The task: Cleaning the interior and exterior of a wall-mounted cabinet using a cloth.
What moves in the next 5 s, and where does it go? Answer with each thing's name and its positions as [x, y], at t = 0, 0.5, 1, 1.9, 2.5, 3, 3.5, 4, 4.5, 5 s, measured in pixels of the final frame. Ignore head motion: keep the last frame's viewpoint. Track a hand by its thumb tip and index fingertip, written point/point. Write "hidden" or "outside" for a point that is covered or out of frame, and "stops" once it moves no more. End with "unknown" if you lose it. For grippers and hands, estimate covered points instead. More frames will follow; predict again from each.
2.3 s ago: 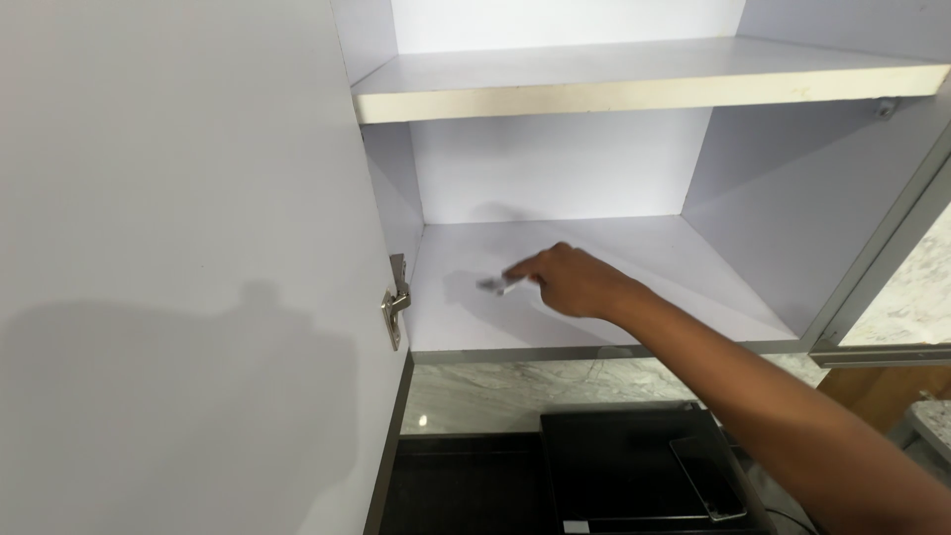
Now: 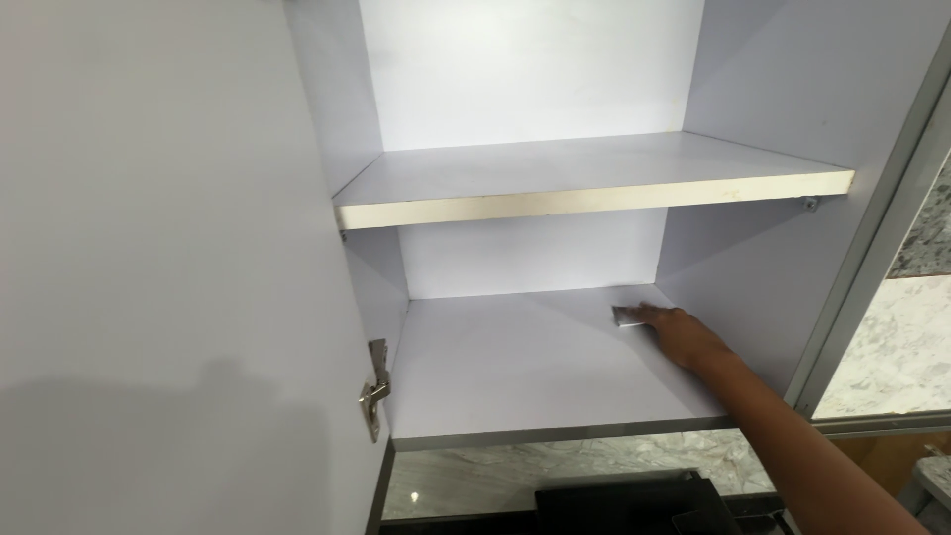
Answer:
small white and grey cloth: [629, 317] [675, 367] [713, 438] [630, 352] [629, 308] [622, 330] [614, 312] [632, 343] [636, 338] [669, 388]
right hand: [662, 321]/[629, 302] [738, 374]/[672, 352] [770, 437]/[714, 421] [786, 353]/[766, 327] [766, 347]/[742, 336] [730, 342]/[716, 335] [737, 353]/[721, 349] [735, 359]/[720, 351] [736, 354]/[717, 355] [773, 352]/[750, 355]

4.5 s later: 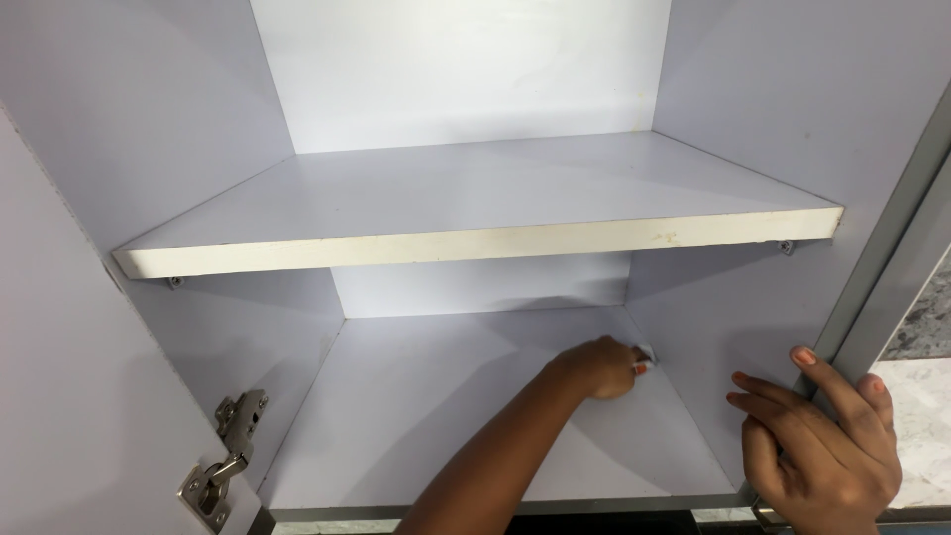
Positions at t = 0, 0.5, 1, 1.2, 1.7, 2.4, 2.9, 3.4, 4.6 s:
small white and grey cloth: [643, 358] [678, 444] outside [557, 423] [693, 473] outside [401, 427] [372, 304] [400, 312]
left hand: [618, 378]/[622, 375] [648, 477]/[685, 442] [555, 441]/[570, 388] [536, 444]/[551, 386] [660, 508]/[674, 473] outside/[488, 521] [334, 467]/[322, 412] [378, 475]/[337, 415] [406, 467]/[394, 410]
right hand: [773, 407]/[746, 403] [830, 417]/[795, 416] [821, 410]/[787, 410] [817, 410]/[782, 413] [826, 413]/[790, 418] outside/[547, 509] [446, 431]/[430, 406] [390, 306]/[383, 305] [403, 308]/[381, 313]

